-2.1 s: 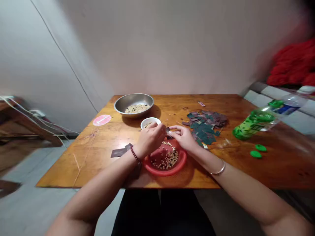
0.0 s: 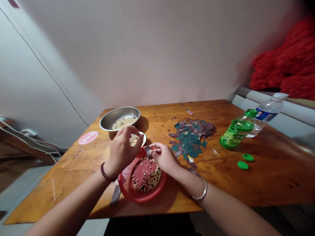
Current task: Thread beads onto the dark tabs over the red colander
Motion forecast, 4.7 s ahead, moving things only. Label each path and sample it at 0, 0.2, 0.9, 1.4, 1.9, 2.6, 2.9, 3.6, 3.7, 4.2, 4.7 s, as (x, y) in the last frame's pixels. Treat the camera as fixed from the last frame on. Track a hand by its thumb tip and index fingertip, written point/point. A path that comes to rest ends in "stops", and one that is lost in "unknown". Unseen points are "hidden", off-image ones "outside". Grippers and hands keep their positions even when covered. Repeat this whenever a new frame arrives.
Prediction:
small dark brown tab: (148, 151) (147, 157) (146, 153) (148, 154) (147, 154) (146, 155) (149, 154) (154, 153) (158, 149) stops
left hand: (142, 135)/(137, 132) (152, 123)/(152, 123) (161, 126)/(160, 127) (173, 131)/(175, 133) (175, 129)/(175, 130) (171, 122)/(171, 123) (137, 130)/(137, 131) (138, 136)/(140, 136) (144, 139)/(146, 138) (150, 147)/(154, 144) (152, 147)/(155, 146)
right hand: (151, 151)/(148, 148) (149, 154)/(146, 153) (149, 153)/(146, 152) (149, 152)/(148, 152) (149, 152)/(147, 150) (149, 154)/(147, 151) (150, 153)/(148, 151) (157, 152)/(153, 149) (159, 148)/(157, 146) (155, 145)/(155, 143) (156, 146)/(155, 144)

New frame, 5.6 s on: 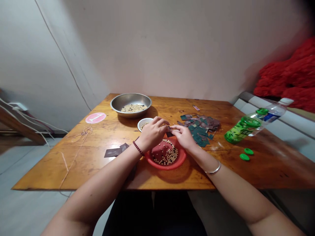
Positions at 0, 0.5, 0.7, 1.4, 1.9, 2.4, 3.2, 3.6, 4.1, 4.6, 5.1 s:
small dark brown tab: (169, 132) (169, 131) (170, 131) (168, 132) (169, 130) (170, 129) (171, 121) (163, 130) (128, 142) stops
left hand: (167, 130)/(169, 130) (167, 130)/(168, 125) (169, 131)/(169, 125) (167, 133)/(165, 127) (167, 131)/(164, 127) (171, 130)/(167, 126) (162, 131)/(162, 121) (158, 129)/(153, 113) (129, 134)/(129, 129) (113, 134)/(116, 132) (108, 108)/(99, 105)
right hand: (171, 130)/(168, 129) (171, 130)/(168, 129) (171, 131)/(168, 129) (169, 131)/(167, 130) (170, 130)/(168, 128) (170, 128)/(168, 127) (172, 121)/(171, 118) (166, 131)/(164, 121) (168, 112)/(172, 107) (181, 118)/(177, 111) unknown

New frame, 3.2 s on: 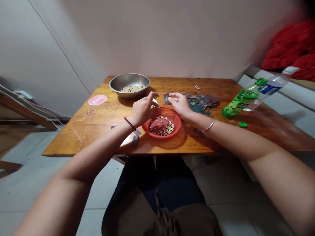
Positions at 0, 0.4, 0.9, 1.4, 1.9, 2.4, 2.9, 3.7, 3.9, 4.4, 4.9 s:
small dark brown tab: (167, 99) (159, 108) (127, 120) stops
left hand: (158, 108)/(157, 97) (154, 106)/(149, 91) (128, 112)/(127, 108) (113, 113)/(115, 113) (105, 89)/(96, 87) (144, 99)/(146, 95) (146, 107)/(148, 104) (150, 108)/(149, 105) (149, 107)/(151, 103) (147, 109)/(148, 105) unknown
right hand: (168, 98)/(166, 96) (161, 107)/(159, 98) (164, 90)/(168, 84) (177, 97)/(174, 90) unknown

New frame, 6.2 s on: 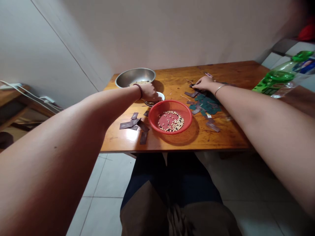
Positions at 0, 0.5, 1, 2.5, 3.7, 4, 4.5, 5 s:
dark brown and green tab: (194, 87) (195, 85) (196, 82) (172, 98) (173, 103) stops
left hand: (158, 100)/(154, 99) (158, 99)/(154, 98) (157, 103)/(155, 101) (160, 103)/(170, 96) (166, 108)/(169, 106) (168, 108)/(170, 107) (170, 108)/(171, 107) (168, 106)/(168, 105)

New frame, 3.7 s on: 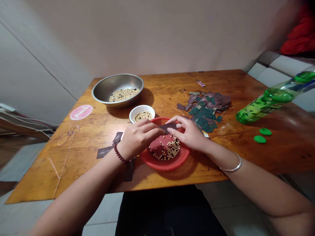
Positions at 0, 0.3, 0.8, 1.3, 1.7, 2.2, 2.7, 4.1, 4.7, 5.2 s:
left hand: (158, 134)/(163, 132) (161, 135)/(164, 133) (164, 135)/(164, 132) (162, 131)/(161, 129) (162, 132)/(161, 130) (159, 127)/(157, 125) (163, 132)/(164, 130) (161, 132)/(158, 131) (164, 132)/(164, 131) (163, 130)/(162, 128)
right hand: (168, 129)/(166, 124) (169, 132)/(166, 128) (168, 133)/(167, 128) (168, 130)/(166, 125) (169, 129)/(167, 123) (170, 126)/(171, 121) (169, 132)/(170, 129) (169, 128)/(167, 130) (169, 128)/(166, 128) (170, 127)/(164, 122)

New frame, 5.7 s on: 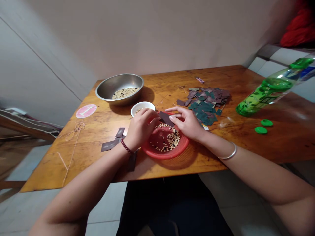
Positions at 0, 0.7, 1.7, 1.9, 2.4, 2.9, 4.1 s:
dark brown and green tab: (166, 119) (167, 122) (166, 123) (167, 121) (167, 125) (166, 125) (166, 128)
right hand: (170, 118)/(165, 112) (169, 124)/(163, 110) (167, 125)/(163, 116) (166, 123)/(164, 121) (166, 125)/(171, 131) (166, 125)/(173, 130) (167, 125)/(162, 127)

